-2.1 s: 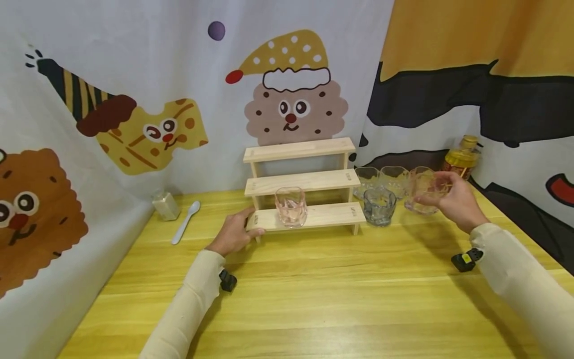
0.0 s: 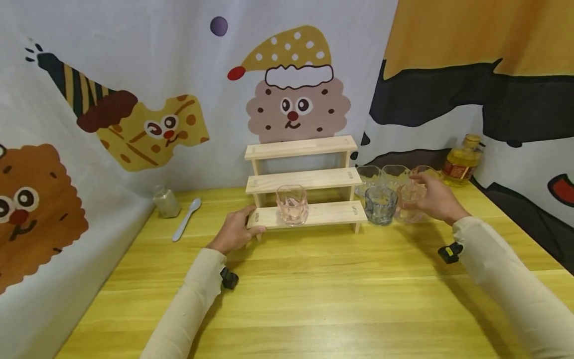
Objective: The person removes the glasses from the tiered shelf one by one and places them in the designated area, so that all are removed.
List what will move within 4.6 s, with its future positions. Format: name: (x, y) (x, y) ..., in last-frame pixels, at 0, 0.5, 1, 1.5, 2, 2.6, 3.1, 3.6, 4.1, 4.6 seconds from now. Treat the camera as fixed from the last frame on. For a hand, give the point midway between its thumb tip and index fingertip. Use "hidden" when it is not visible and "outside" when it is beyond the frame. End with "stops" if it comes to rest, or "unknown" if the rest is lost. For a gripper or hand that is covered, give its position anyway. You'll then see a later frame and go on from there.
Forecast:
pink translucent glass: (291, 203) (291, 203) (291, 203) (291, 203) (292, 203) (300, 204) (335, 196) (375, 187) (410, 183) (457, 179)
right hand: (408, 192) (367, 189) (318, 198) (293, 197) (289, 198) (298, 197) (333, 190) (375, 180) (411, 174) (462, 166)

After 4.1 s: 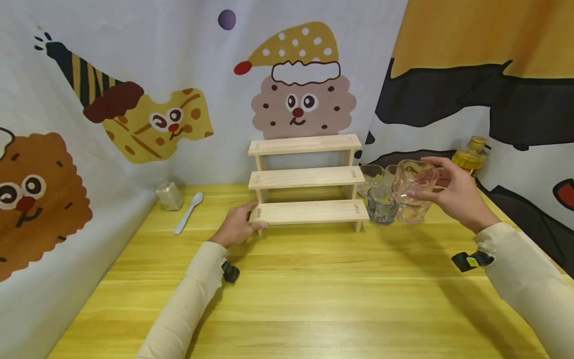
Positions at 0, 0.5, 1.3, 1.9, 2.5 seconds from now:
pink translucent glass: (414, 183) (462, 181) (460, 202) (450, 209) (449, 207)
right hand: (416, 174) (468, 167) (471, 194) (459, 202) (455, 199)

